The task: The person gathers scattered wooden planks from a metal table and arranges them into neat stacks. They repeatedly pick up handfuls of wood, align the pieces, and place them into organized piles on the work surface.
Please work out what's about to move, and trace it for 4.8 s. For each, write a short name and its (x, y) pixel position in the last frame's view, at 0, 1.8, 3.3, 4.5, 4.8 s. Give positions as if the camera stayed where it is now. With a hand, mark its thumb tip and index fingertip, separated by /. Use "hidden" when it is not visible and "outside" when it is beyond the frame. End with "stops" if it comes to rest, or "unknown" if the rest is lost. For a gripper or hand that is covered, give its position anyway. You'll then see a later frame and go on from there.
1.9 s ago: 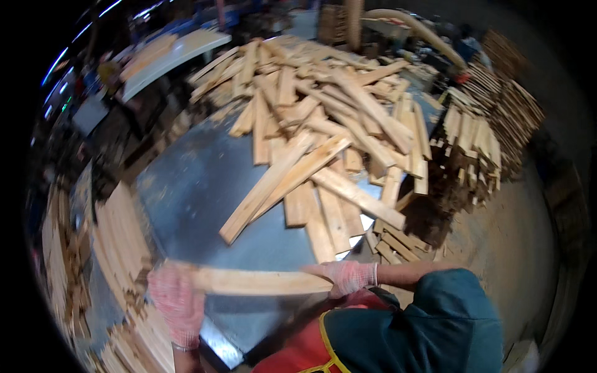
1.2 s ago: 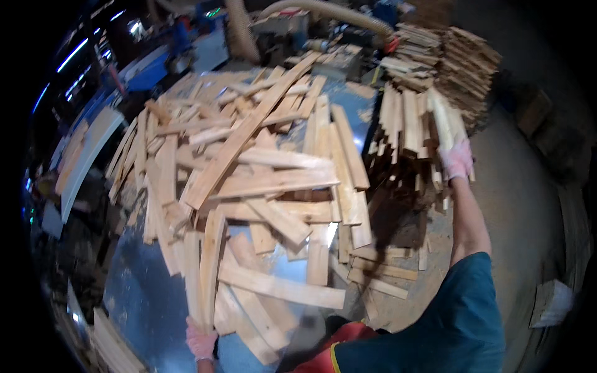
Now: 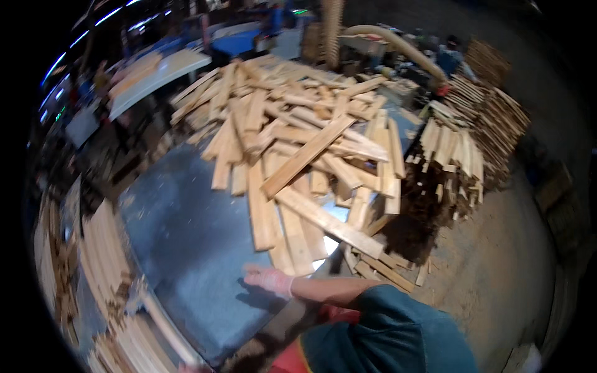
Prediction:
pale wooden plank: (328, 222) (245, 268) hidden hidden hidden
long wooden plank: hidden hidden (312, 155) (263, 227) (230, 237)
knotted wooden plank: hidden hidden (317, 178) (291, 224) (280, 226)
left hand: (200, 348)/(193, 345) (209, 341)/(184, 336) (263, 265)/(259, 263) (258, 287)/(232, 268) (258, 296)/(250, 285)
right hand: (248, 279)/(249, 267) (250, 270)/(248, 265) (310, 174)/(326, 156) (306, 258)/(295, 229) (308, 240)/(294, 213)

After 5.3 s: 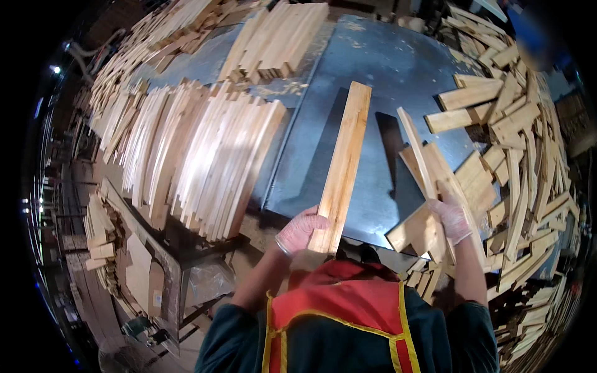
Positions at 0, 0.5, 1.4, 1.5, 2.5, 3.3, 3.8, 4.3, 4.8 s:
long wooden plank: (343, 168) (258, 141) hidden hidden hidden hidden hidden hidden hidden
knotted wooden plank: (423, 175) (284, 132) hidden hidden hidden hidden hidden hidden hidden
wide wooden plank: (450, 191) (450, 191) (449, 188) (448, 187) (291, 143) hidden hidden hidden hidden
tan wooden plank: (457, 192) (457, 192) (457, 192) (457, 192) (457, 192) (342, 181) (274, 162) hidden hidden
tan wooden plank: (430, 196) (430, 196) (430, 196) (430, 196) (430, 196) (389, 191) (303, 157) (294, 173) (294, 173)
pair of pale wooden planks: hidden hidden (460, 212) (460, 212) (460, 212) (460, 212) (434, 184) (421, 181) (428, 173)
left hand: (328, 222)/(340, 211) (255, 228)/(249, 209) (370, 237)/(371, 210) (376, 240)/(377, 213) (268, 186)/(253, 168) (344, 207)/(331, 178) (291, 201)/(281, 186) (373, 222)/(382, 193) (411, 225)/(419, 195)
right hand: (429, 202)/(438, 183) (261, 182)/(265, 174) (430, 254)/(451, 228) (426, 253)/(450, 227) (429, 226)/(441, 217) (393, 191)/(394, 181) (385, 200)/(391, 186) (430, 196)/(449, 190) (505, 227)/(525, 220)

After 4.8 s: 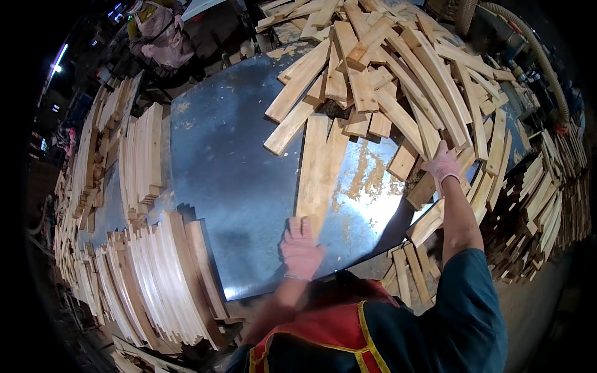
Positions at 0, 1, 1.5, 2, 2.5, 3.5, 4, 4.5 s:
pair of pale wooden planks: (319, 179) (290, 238) (202, 269) hidden hidden hidden hidden hidden
pale wooden plank: (437, 177) (387, 189) (387, 189) (319, 210) (294, 223) (206, 260) hidden hidden
long wooden plank: hidden hidden hidden (410, 108) (410, 108) (410, 108) (412, 98) (366, 193)
left hand: (318, 245)/(303, 217) (242, 306)/(233, 291) (235, 309)/(211, 292) (306, 257)/(291, 241) (307, 246)/(287, 223) (224, 285)/(201, 276) (308, 260)/(293, 234) (356, 233)/(356, 222)
right hand: (429, 164)/(446, 140) (255, 267)/(270, 243) (244, 264)/(243, 234) (345, 202)/(354, 170) (427, 152)/(444, 129) (339, 234)/(348, 213) (417, 147)/(430, 131) (420, 185)/(427, 167)

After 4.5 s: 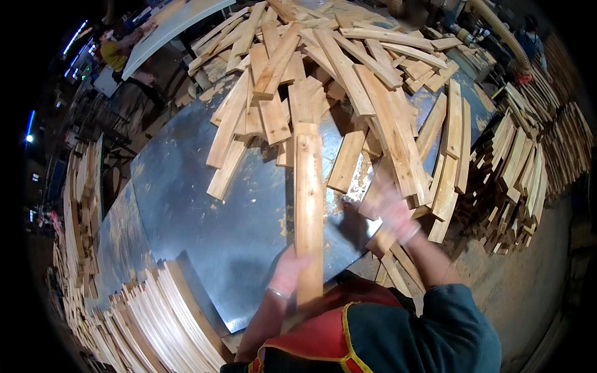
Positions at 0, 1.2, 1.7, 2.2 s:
long wooden plank: (309, 219) (202, 316) hidden hidden
reddish-grained wooden plank: hidden (237, 275) (210, 294) (204, 315)
long knotted wooden plank: (390, 131) (331, 156) (317, 192) (234, 275)
left hand: (311, 258)/(312, 246) (276, 295)/(242, 288) (230, 325)/(215, 318) (278, 300)/(262, 282)
right hand: (365, 197)/(372, 175) (335, 193)/(342, 189) (311, 217)/(316, 203) (275, 273)/(281, 250)

